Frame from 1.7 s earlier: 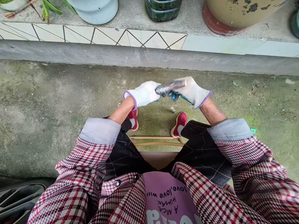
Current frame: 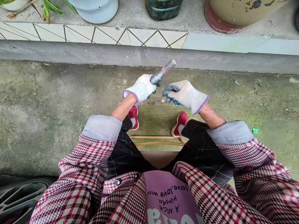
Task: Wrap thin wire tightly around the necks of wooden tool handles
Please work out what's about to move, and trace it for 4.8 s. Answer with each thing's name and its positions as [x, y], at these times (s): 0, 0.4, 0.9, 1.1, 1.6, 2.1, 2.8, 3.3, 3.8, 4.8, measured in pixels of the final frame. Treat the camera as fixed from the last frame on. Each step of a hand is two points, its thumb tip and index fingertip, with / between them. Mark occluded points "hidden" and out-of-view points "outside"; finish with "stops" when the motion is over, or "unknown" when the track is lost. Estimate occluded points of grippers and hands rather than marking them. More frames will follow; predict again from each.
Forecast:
wooden stick wound with wire: [153, 81] [147, 72] [144, 69] [143, 69] [166, 104] [154, 82] [161, 93] [153, 85] [160, 96] [159, 97]
bare wooden handle: [157, 101] [179, 118] [155, 94] [158, 101] [191, 117] [157, 97] hidden hidden [181, 110] [167, 105]
left hand: [155, 87]/[159, 85] [156, 78]/[158, 74] [155, 73]/[154, 71] [150, 75]/[153, 71] [162, 105]/[165, 105] [155, 87]/[157, 86] [159, 97]/[160, 98] [153, 90]/[155, 89] [160, 101]/[160, 103] [157, 103]/[158, 104]
right hand: [165, 94]/[164, 97] [168, 87]/[168, 88] [171, 87]/[172, 89] [169, 92]/[170, 94] [180, 90]/[181, 93] [166, 105]/[165, 108] unknown

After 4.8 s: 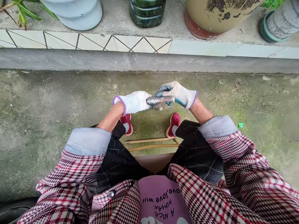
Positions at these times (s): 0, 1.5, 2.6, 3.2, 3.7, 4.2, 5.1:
wooden stick wound with wire: [149, 101] [149, 93] [150, 97] [137, 78] [116, 66] [128, 75] [133, 99]
bare wooden handle: [157, 108] [167, 107] hidden [161, 113] [144, 131] [142, 130] hidden
left hand: [148, 107]/[149, 108] [150, 100]/[153, 99] [148, 101]/[151, 100] [144, 87]/[148, 83] [129, 74]/[132, 69] [136, 84]/[141, 80] [149, 104]/[151, 101]
right hand: [157, 97]/[157, 98] [161, 94]/[162, 97] [161, 96]/[160, 100] [154, 103]/[154, 107] [152, 120]/[148, 120] [146, 129]/[147, 125] unknown

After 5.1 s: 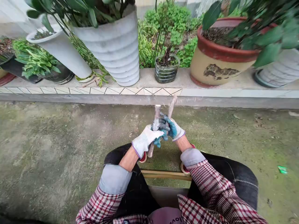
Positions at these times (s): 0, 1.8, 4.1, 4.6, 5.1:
wooden stick wound with wire: [155, 129] [83, 220] [161, 122] stops
bare wooden handle: hidden hidden hidden [194, 142] [232, 172]
left hand: [166, 133]/[168, 131] [108, 204]/[108, 190] [161, 125]/[161, 124] [163, 129]/[165, 129] unknown

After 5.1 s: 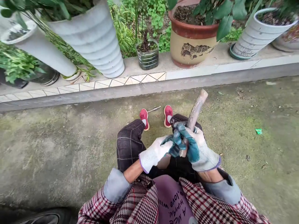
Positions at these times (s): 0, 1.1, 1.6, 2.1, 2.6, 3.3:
bare wooden handle: [192, 121] [201, 207] hidden outside [152, 150] [192, 129]
thin silver wire strand: hidden outside [173, 222] [163, 174] [149, 161] [157, 146]
right hand: [178, 125]/[177, 128] outside [247, 220]/[231, 196] [247, 140]/[243, 137] [156, 169]/[152, 162] [182, 138]/[192, 141]

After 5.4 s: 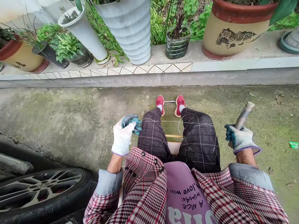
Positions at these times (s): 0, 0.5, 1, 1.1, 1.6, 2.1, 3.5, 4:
bare wooden handle: hidden hidden outside [212, 112] [194, 116] [197, 118] hidden [190, 130]
thin silver wire strand: [180, 123] [187, 123] [182, 124] [181, 124] [177, 125] [175, 125] [173, 131] [173, 133]
left hand: [139, 120]/[137, 117] [146, 122]/[145, 116] [165, 120]/[166, 115] [173, 121]/[173, 117] [171, 117]/[173, 116] [167, 125]/[165, 126] [170, 138]/[170, 137] [171, 136]/[170, 132]

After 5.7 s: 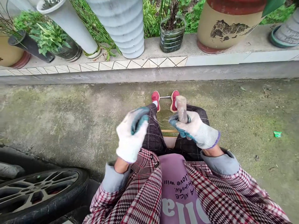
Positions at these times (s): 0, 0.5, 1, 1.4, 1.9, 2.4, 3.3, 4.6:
bare wooden handle: hidden [193, 109] [196, 131] [196, 136] [222, 116] [201, 120] [168, 126] [166, 122]
thin silver wire strand: hidden [155, 124] [170, 121] [168, 111] [169, 114] [166, 120] hidden hidden

